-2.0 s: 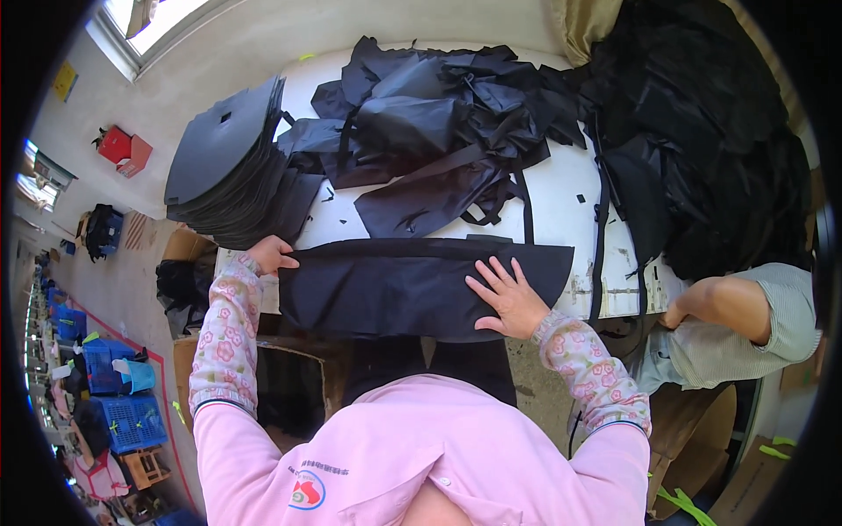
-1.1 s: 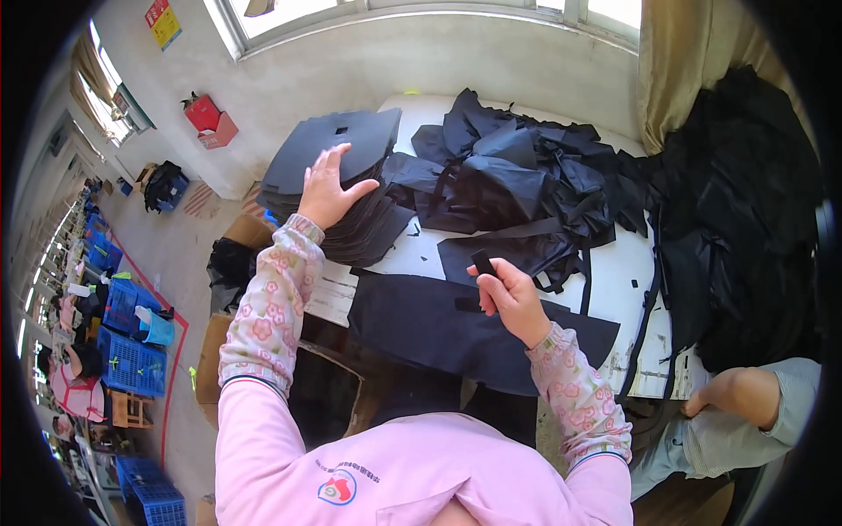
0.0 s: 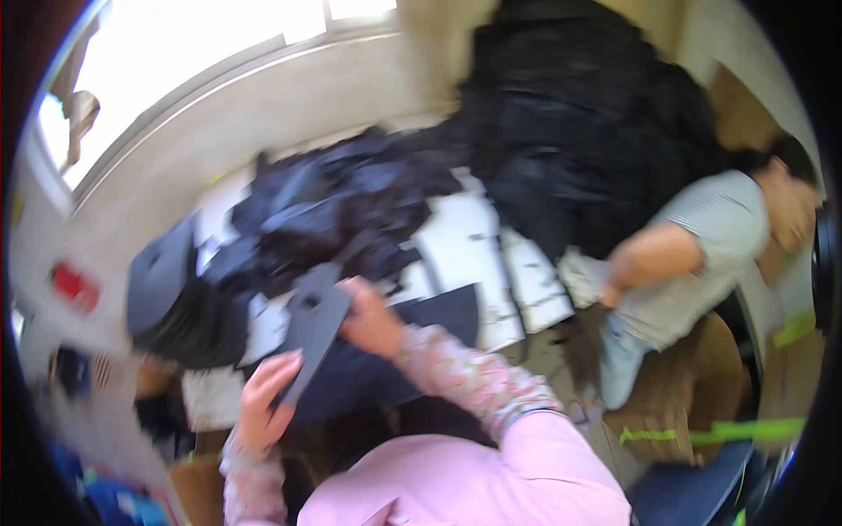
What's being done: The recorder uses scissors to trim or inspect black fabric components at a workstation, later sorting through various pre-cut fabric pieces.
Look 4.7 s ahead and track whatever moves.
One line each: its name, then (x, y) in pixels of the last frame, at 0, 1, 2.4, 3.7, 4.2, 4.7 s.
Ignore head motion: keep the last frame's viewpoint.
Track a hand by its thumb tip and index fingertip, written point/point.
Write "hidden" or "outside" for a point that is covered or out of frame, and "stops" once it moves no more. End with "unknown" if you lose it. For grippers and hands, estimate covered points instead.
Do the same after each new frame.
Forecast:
long black fabric piece with strap: (375, 366) (335, 380) stops
stiff black slotted panel: (313, 329) (347, 350) (406, 353) hidden (420, 361) (420, 361)
left hand: (299, 400)/(297, 365) (268, 339)/(269, 331) (393, 344)/(406, 324) unknown
right hand: (326, 315)/(330, 308) (373, 323)/(359, 303) (424, 331)/(409, 304) (429, 293)/(430, 274) (496, 292)/(497, 271) (414, 362)/(405, 325)

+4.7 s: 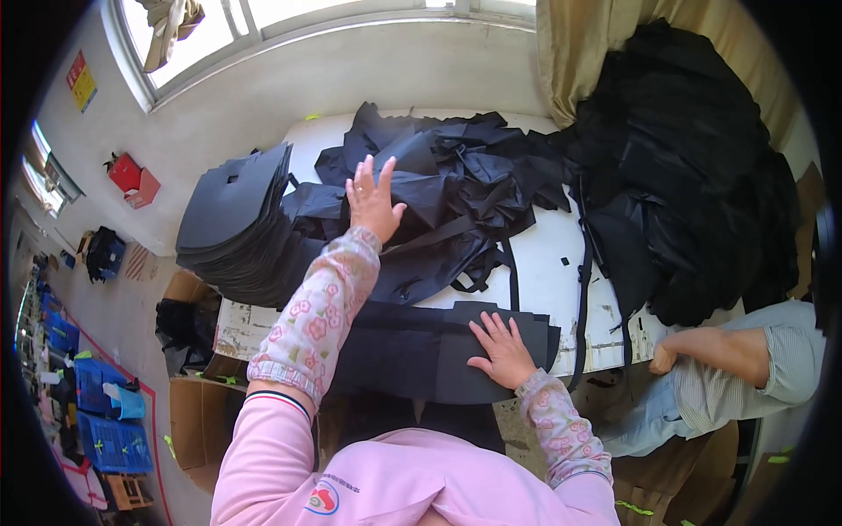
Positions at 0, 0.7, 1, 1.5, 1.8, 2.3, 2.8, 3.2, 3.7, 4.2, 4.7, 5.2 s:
long black fabric piece with strap: (410, 195) (413, 189) (395, 210) (452, 320) (418, 360) (394, 385) (400, 371) (412, 355) (397, 352) (365, 364) (379, 359) (414, 368)
stiff black slotted panel: (230, 200) (230, 200) (230, 200) (230, 200) (230, 200) (230, 200) (230, 200) (230, 200) (230, 200) (224, 204) (214, 205) (408, 288)
left hand: (401, 202)/(393, 162) (397, 168)/(401, 166) (360, 166)/(371, 163) (354, 240)/(359, 171) (375, 257)/(364, 240) (257, 310)/(266, 292) (285, 347)/(274, 346) (313, 323)/(303, 319) (292, 308)/(292, 296) (254, 232)/(223, 196) (222, 223)/(223, 207) (331, 336)/(351, 314)
right hand: (471, 362)/(476, 323) (487, 286)/(505, 240) (422, 244)/(450, 178) (436, 232)/(452, 235) (362, 301)/(398, 282) (533, 507)/(532, 487) (523, 359)/(529, 349) (490, 350)/(491, 314) (484, 369)/(472, 330) (400, 321)/(395, 323) (407, 320)/(407, 320) (431, 298)/(434, 294)

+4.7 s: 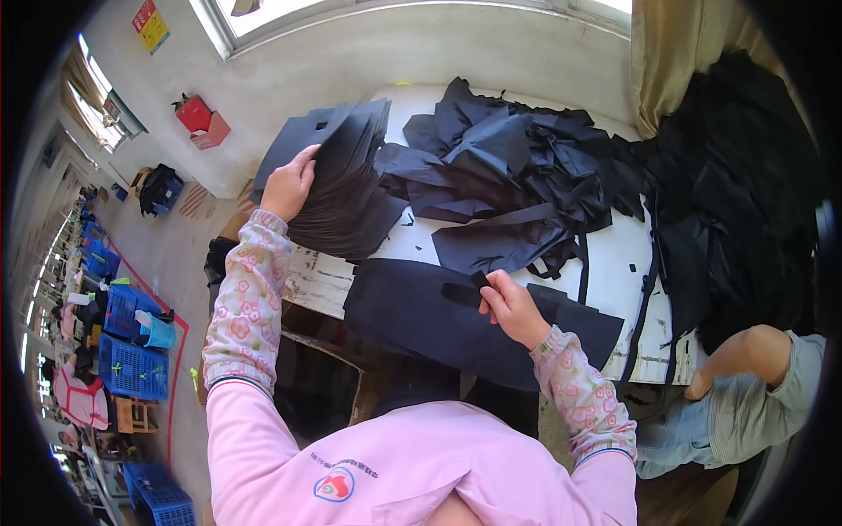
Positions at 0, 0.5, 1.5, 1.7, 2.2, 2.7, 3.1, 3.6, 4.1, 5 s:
long black fabric piece with strap: (460, 320) (488, 331) (457, 329) stops
stiff black slotted panel: (305, 145) (503, 256) (502, 320) (542, 340) stops
long black fabric piece with strap: (493, 242) (493, 242) (493, 242) (493, 242) (493, 242) (493, 242) (493, 242) (514, 241) (529, 201) (483, 186)
left hand: (313, 162)/(316, 147) (418, 288)/(446, 268) (469, 279)/(468, 272) (336, 226)/(335, 226) (519, 307)/(530, 288) (532, 325)/(552, 311) (545, 337)/(574, 304) (526, 360)/(549, 323) (526, 149)/(522, 136) (447, 146)/(443, 133)
right hand: (485, 291)/(484, 291) (515, 273)/(518, 269) (532, 317)/(523, 294) (568, 324)/(564, 304) (557, 329)/(562, 297) (564, 329)/(572, 298) (573, 319)/(584, 297) (561, 235)/(563, 228) (549, 173)/(567, 140) (517, 237)/(555, 175)

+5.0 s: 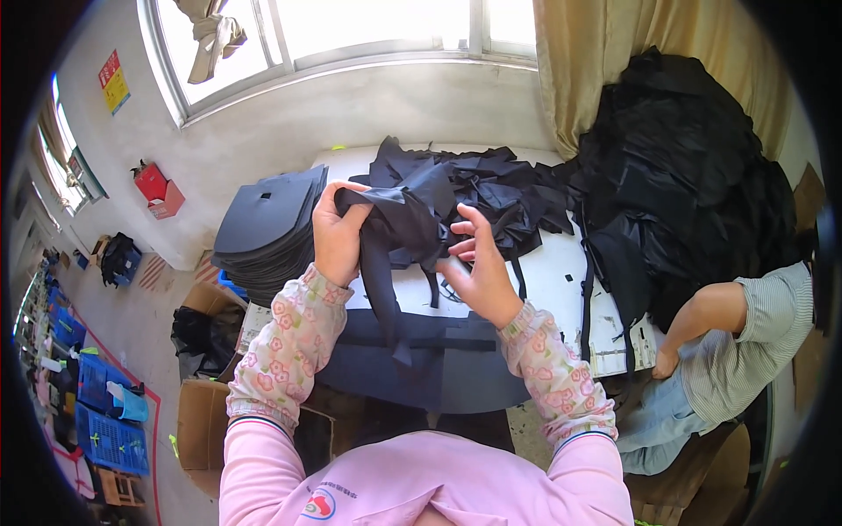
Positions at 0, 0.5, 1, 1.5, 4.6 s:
long black fabric piece with strap: (401, 230) (408, 238) (410, 274) (396, 404) (416, 361)
stiff black slotted panel: (266, 213) (266, 213) (266, 213) (266, 213) (443, 351)
left hand: (369, 202)/(365, 192) (370, 235)/(358, 207) (376, 267)/(379, 252) (282, 388)/(275, 378) (432, 336)/(433, 324)
right hand: (442, 269)/(465, 210) (484, 227)/(478, 209) (465, 314)/(477, 304) (526, 437)/(524, 425) (459, 329)/(442, 318)

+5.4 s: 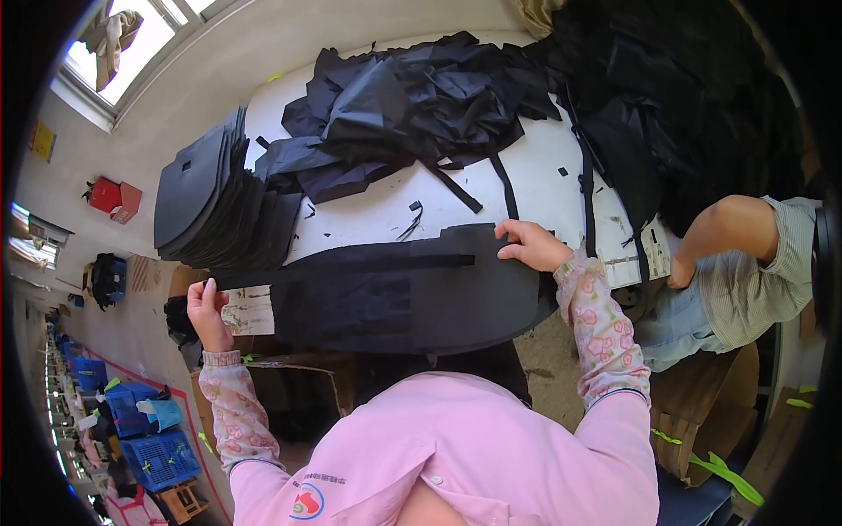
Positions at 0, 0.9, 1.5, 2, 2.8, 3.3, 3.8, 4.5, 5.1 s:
stiff black slotted panel: (474, 287) (475, 292) (479, 292) (489, 295) (489, 283) (474, 293) stops
long black fabric piece with strap: (335, 174) (335, 174) (335, 174) (335, 174) (335, 174) (350, 170) (369, 143) (344, 137) (414, 127)
left hand: (214, 281)/(211, 279) (460, 272)/(479, 250) (462, 273)/(486, 248) (454, 278)/(483, 253) (490, 328)/(498, 277) (402, 232)/(394, 196) (343, 179)/(336, 170) (434, 249)/(368, 173) (316, 203)/(306, 196)
right hand: (503, 257)/(502, 241) (500, 265)/(502, 241) (504, 261)/(506, 244) (502, 261)/(486, 250) (530, 227)/(532, 215) (403, 200)/(398, 186) (419, 106)/(401, 90) (390, 55)/(309, 27) outside

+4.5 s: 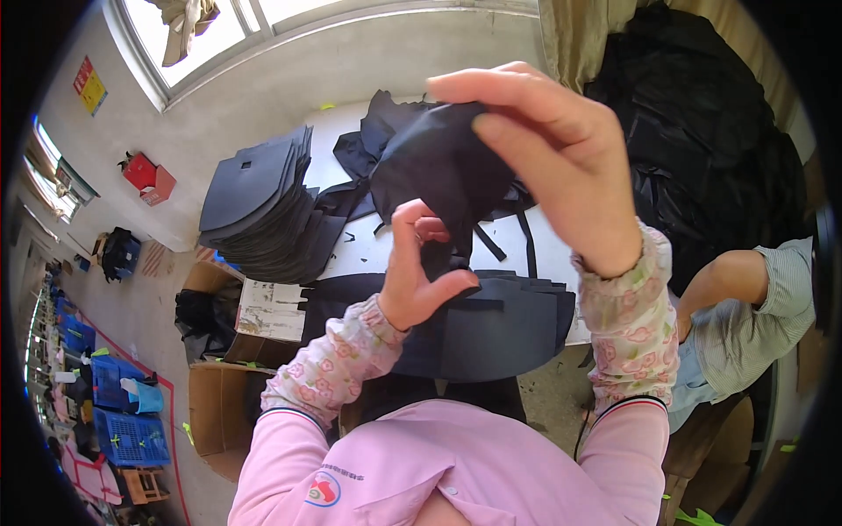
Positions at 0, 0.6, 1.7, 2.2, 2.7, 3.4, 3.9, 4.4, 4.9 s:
long black fabric piece with strap: (441, 171) (472, 178) (437, 330) (441, 325) (425, 316) (408, 319) (402, 319) (414, 320) (441, 321)
stiff black slotted panel: (246, 184) (246, 184) (246, 184) (246, 184) (246, 184) (246, 184) (242, 189) (271, 155) (405, 269)
left hand: (475, 275)/(431, 205) (369, 226)/(362, 217) (329, 310)/(319, 306) (329, 301)/(324, 294) (317, 277)/(316, 268) (391, 367)/(378, 329) (265, 199)/(248, 184) (256, 214)/(255, 188) (357, 309)/(369, 284)
right hand: (494, 126)/(451, 92) (576, 103)/(568, 77) (561, 313)/(564, 313) (484, 358)/(482, 313) (481, 328)/(474, 281) (431, 307)/(423, 310) (427, 312)/(423, 315) (428, 309)/(428, 308) (452, 271)/(453, 269)

